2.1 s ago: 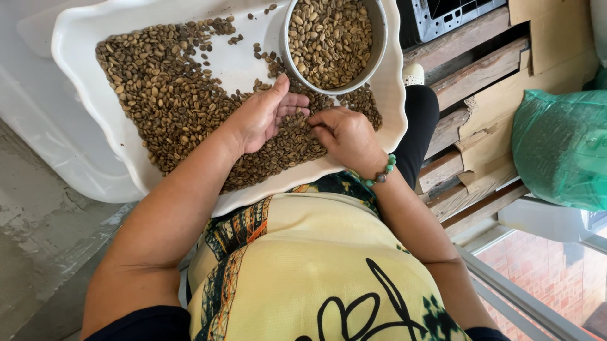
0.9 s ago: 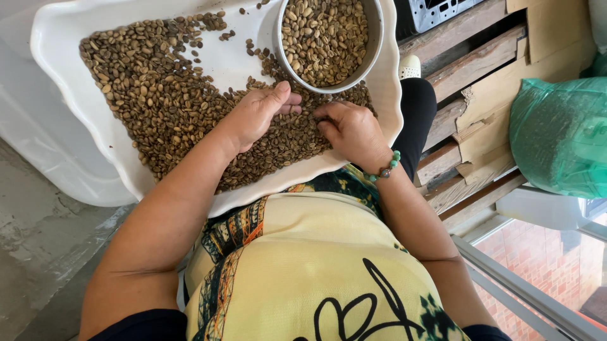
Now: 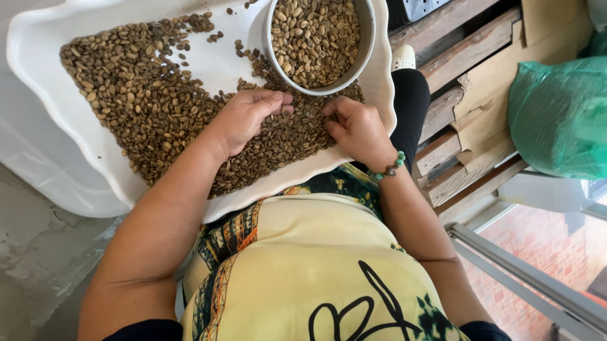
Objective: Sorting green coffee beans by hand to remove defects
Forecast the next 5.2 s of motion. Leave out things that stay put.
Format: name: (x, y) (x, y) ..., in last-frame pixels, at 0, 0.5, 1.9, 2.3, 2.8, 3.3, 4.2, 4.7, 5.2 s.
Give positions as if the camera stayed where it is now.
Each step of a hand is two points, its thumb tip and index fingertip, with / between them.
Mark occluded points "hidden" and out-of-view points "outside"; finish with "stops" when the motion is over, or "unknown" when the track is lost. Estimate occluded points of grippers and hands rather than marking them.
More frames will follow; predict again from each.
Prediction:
round metal pan of coffee beans: (320, 40) (320, 40) (320, 40) (320, 40) (320, 40) (313, 30) (348, 32) stops
left hand: (280, 93)/(293, 100) (279, 90)/(295, 95) (272, 78)/(290, 87) (269, 77)/(288, 90) (265, 76)/(286, 87) (263, 75)/(281, 87) (302, 124)/(297, 108) (297, 113)/(303, 84) (344, 139)/(361, 113)
right hand: (330, 129)/(325, 115) (337, 129)/(335, 121) (294, 139)/(290, 118) (312, 128)/(303, 120) (319, 139)/(314, 132) (320, 78)/(320, 68) (366, 107)/(369, 86) (373, 125)/(377, 105) (368, 132)/(372, 116)

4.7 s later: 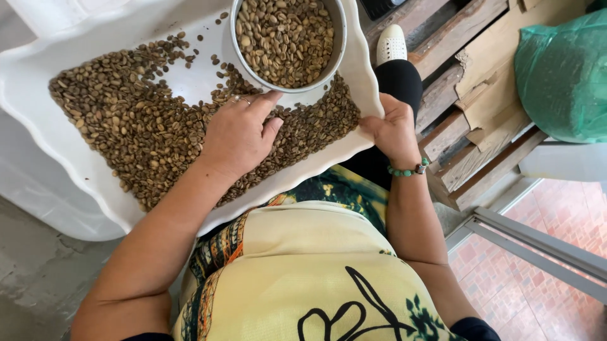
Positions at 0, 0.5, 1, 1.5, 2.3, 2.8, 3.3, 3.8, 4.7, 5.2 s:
left hand: (278, 122)/(280, 93) (330, 142)/(344, 115) (292, 118)/(292, 122) (304, 116)/(307, 123) (297, 99)/(310, 107) (291, 103)/(305, 110) (288, 101)/(300, 108) (291, 101)/(297, 108) (290, 102)/(302, 105) (290, 99)/(298, 102)
right hand: (358, 126)/(360, 105) (354, 133)/(357, 116) (353, 134)/(356, 117) (355, 134)/(359, 120) (367, 124)/(364, 112) (349, 128)/(347, 121) (319, 137)/(318, 134) (311, 136)/(304, 137) (312, 135)/(310, 129) (303, 139)/(308, 135)

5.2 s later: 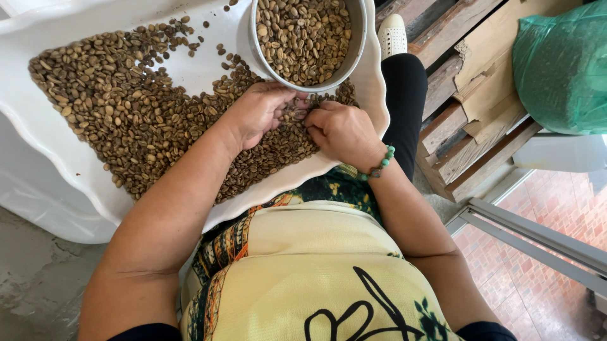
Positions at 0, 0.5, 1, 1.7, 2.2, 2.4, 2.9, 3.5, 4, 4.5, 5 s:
left hand: (299, 89)/(306, 92) (298, 88)/(303, 94) (298, 86)/(301, 97) (295, 91)/(297, 98) (295, 91)/(299, 99) (300, 89)/(311, 95) (289, 92)/(302, 99) (287, 95)/(300, 97) (282, 95)/(295, 96) stops
right hand: (310, 131)/(315, 127) (320, 127)/(321, 122) (344, 119)/(336, 112) (358, 132)/(332, 85) (388, 100)/(337, 78) (406, 67)/(350, 46) (349, 71)/(339, 64) (319, 102)/(321, 103) (330, 118)/(329, 113) (327, 107)/(327, 107) (326, 113)/(328, 104)

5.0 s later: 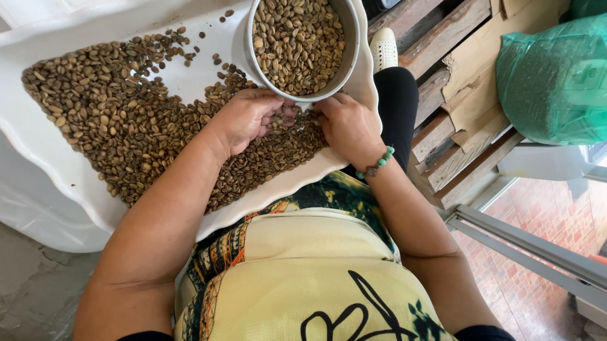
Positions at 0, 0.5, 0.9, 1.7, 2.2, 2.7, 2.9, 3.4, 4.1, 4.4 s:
right hand: (320, 119)/(322, 110) (320, 122)/(319, 114) (316, 117)/(312, 107) (332, 114)/(327, 118) (336, 116)/(330, 116) (311, 131)/(316, 124) (314, 122)/(321, 122) (313, 124)/(319, 128) (313, 128)/(322, 129) (312, 131)/(322, 127)

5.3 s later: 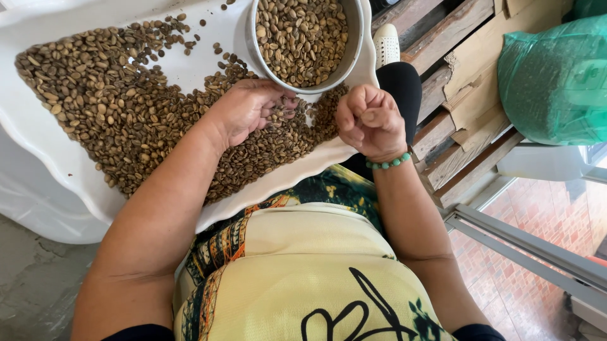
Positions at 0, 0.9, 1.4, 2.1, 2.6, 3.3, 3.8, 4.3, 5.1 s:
right hand: (369, 120)/(366, 112) (310, 120)/(314, 123) (365, 67)/(366, 82) (320, 45)/(310, 47) (310, 141)/(315, 130) (314, 133)/(321, 128) (320, 136)/(318, 128) (312, 137)/(317, 129) (329, 145)/(330, 127)

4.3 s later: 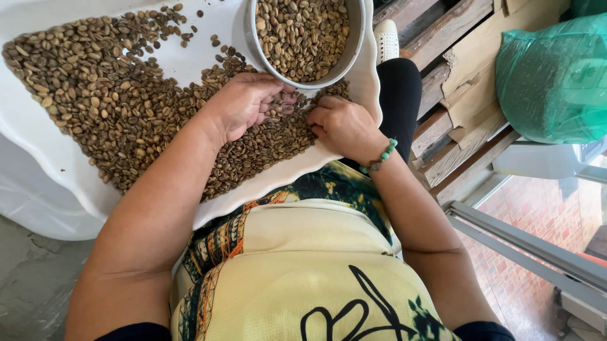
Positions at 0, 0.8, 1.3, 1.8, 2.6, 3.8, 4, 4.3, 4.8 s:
left hand: (283, 85)/(294, 90) (283, 84)/(295, 90) (285, 78)/(292, 84) (283, 76)/(294, 84) (241, 112)/(244, 114) (207, 89)/(226, 90) (243, 67)/(252, 69) (261, 78)/(275, 84) (251, 80)/(266, 86)
right hand: (313, 132)/(318, 124) (331, 140)/(331, 121) (403, 98)/(351, 105) (418, 100)/(340, 91) (277, 84)/(255, 56) (267, 128)/(266, 128) (290, 104)/(284, 92) (300, 110)/(289, 102) (305, 115)/(301, 108)

